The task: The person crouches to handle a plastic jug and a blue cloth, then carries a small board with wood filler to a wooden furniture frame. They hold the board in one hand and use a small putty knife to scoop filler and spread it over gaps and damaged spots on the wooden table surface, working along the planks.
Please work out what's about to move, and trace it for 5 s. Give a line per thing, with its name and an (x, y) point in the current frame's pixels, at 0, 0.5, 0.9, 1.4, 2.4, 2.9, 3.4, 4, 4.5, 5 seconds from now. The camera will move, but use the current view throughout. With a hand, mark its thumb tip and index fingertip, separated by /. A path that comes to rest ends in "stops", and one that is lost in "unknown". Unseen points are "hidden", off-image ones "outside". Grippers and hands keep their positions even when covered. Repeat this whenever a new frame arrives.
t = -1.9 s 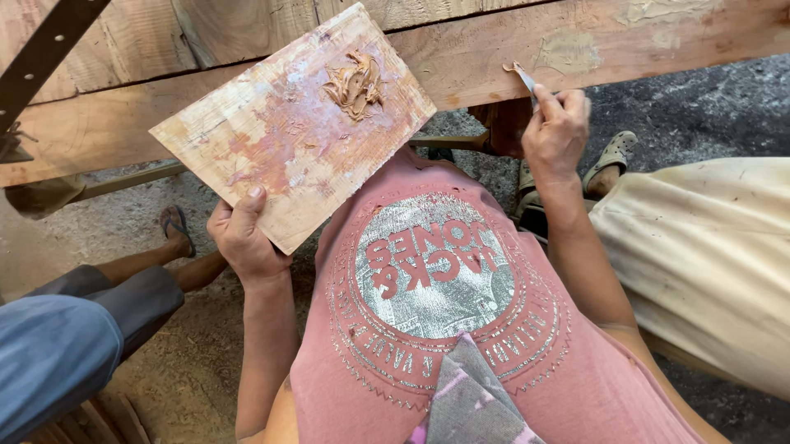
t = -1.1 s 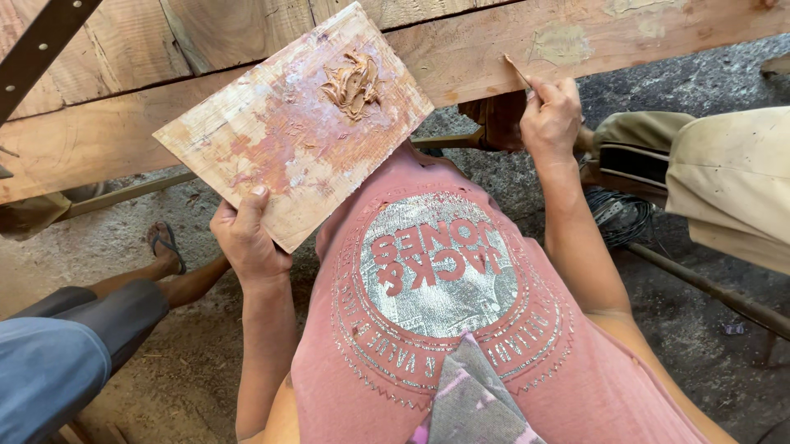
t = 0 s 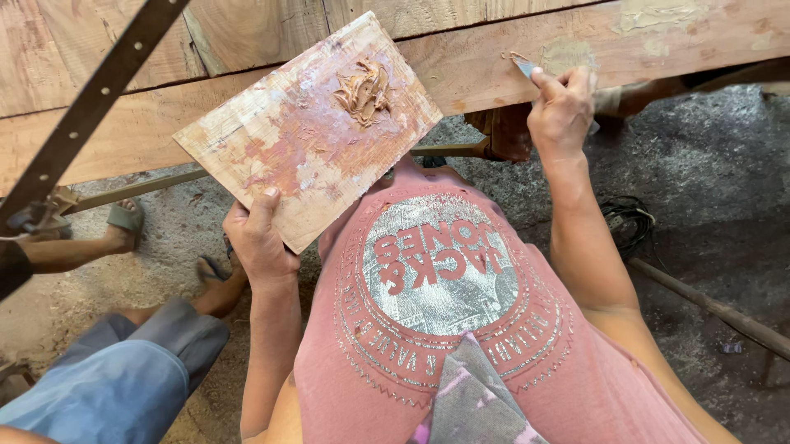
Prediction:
small putty knife: (526, 69) (508, 75) (514, 64) (523, 57) (531, 67) (551, 70) (546, 77) (549, 67) (554, 69) (483, 106)
right hand: (536, 90)/(531, 74) (529, 89)/(521, 74) (527, 84)/(519, 71) (541, 74)/(532, 62) (545, 87)/(538, 71) (559, 95)/(553, 77) (560, 90)/(564, 91) (554, 92)/(550, 76) (553, 94)/(547, 77) (503, 122)/(497, 106)

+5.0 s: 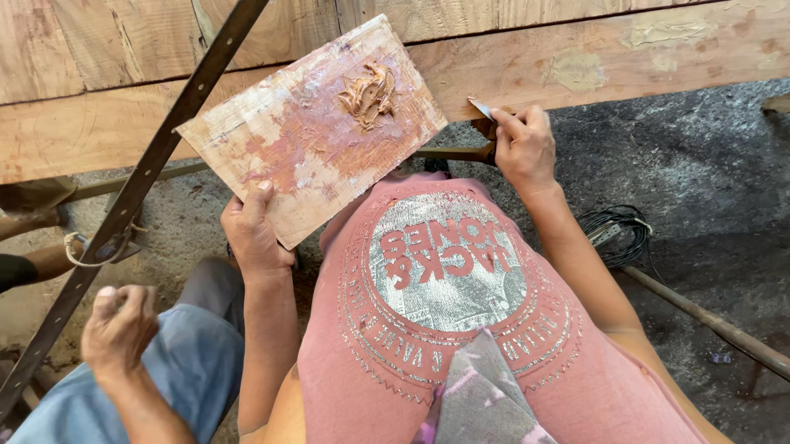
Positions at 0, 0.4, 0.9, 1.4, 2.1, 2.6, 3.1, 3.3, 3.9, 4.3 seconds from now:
small wooden board with filler: (311, 130) (314, 128) (314, 129) (319, 124) (357, 96) (358, 94) (333, 101) (330, 100) (335, 104) (328, 105)
small putty knife: (484, 111) (476, 116) (483, 96) (485, 99) (435, 97) (428, 104) (547, 75) (546, 42) (532, 10) (514, 16)
left hand: (262, 187)/(264, 170) (266, 186)/(266, 169) (264, 182)/(266, 166) (271, 175)/(270, 156) (306, 144)/(308, 126) (304, 146)/(304, 129) (288, 163)/(283, 139) (293, 163)/(283, 138) (298, 172)/(288, 148) (289, 171)/(281, 144)
right hand: (504, 127)/(498, 111) (501, 129)/(492, 114) (495, 120)/(491, 102) (499, 117)/(494, 102) (465, 116)/(451, 100) (456, 123)/(442, 109) (557, 98)/(557, 82) (557, 65)/(557, 51) (550, 36)/(544, 18) (536, 29)/(530, 18)

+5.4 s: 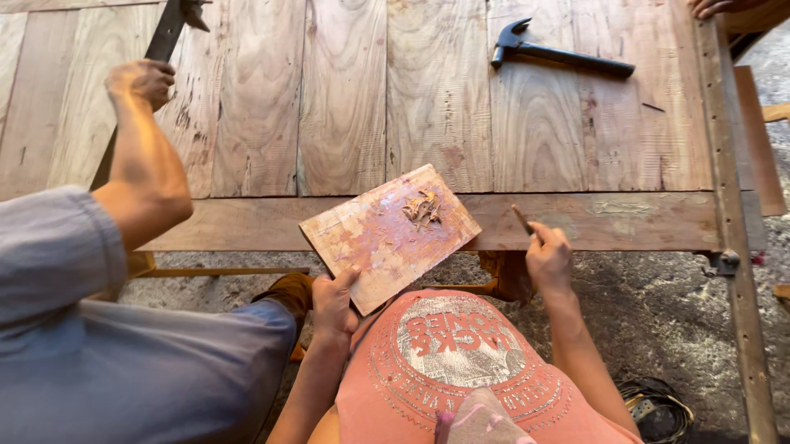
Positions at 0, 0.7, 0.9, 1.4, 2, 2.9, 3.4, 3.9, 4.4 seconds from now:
small wooden board with filler: (390, 237) (401, 228) (402, 227) (417, 227) (421, 230) (461, 235) (476, 221) (473, 223) (445, 233)
small putty knife: (523, 221) (511, 245) (506, 245) (487, 239) (483, 259) (582, 247) (571, 240) (608, 254) (572, 253)
left hand: (356, 267)/(358, 255) (368, 253)/(367, 238) (372, 254)/(373, 239) (391, 264)/(398, 253) (395, 273)/(398, 258) (439, 272)/(434, 259) (467, 246)/(463, 241) (469, 247)/(464, 239) (424, 263)/(419, 244)
right hand: (535, 235)/(534, 222) (524, 260)/(522, 245) (515, 262)/(514, 248) (500, 257)/(499, 242) (496, 276)/(494, 262) (594, 263)/(593, 250) (584, 254)/(580, 241) (615, 270)/(616, 259) (584, 270)/(582, 258)

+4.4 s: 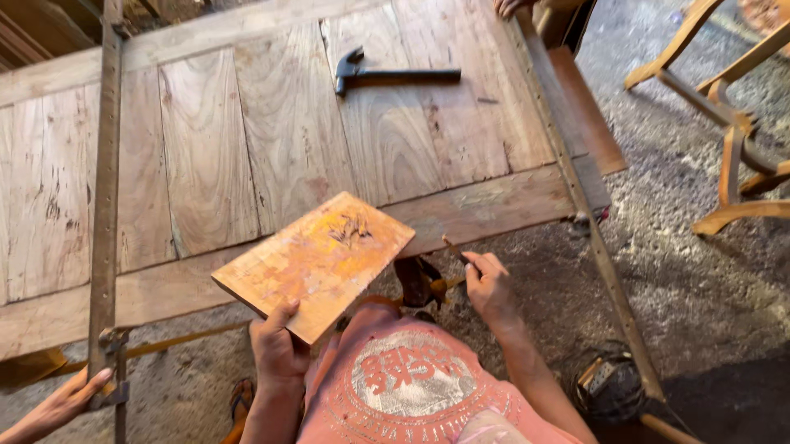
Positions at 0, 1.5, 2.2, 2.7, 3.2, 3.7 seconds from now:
small wooden board with filler: (315, 265) (265, 271) (268, 264) (276, 258) stops
small putty knife: (456, 252) (441, 230) (434, 225) (431, 199) (424, 201) (421, 187)
left hand: (293, 302)/(292, 282) (240, 308)/(248, 288) (252, 297)/(259, 280) (261, 287)/(272, 279) (261, 282)/(273, 274) (259, 282)/(271, 272)
right hand: (470, 266)/(466, 254) (451, 244)/(447, 230) (452, 234)/(445, 224) (442, 216)/(438, 204) (443, 209)/(437, 200) (433, 202)/(428, 191)

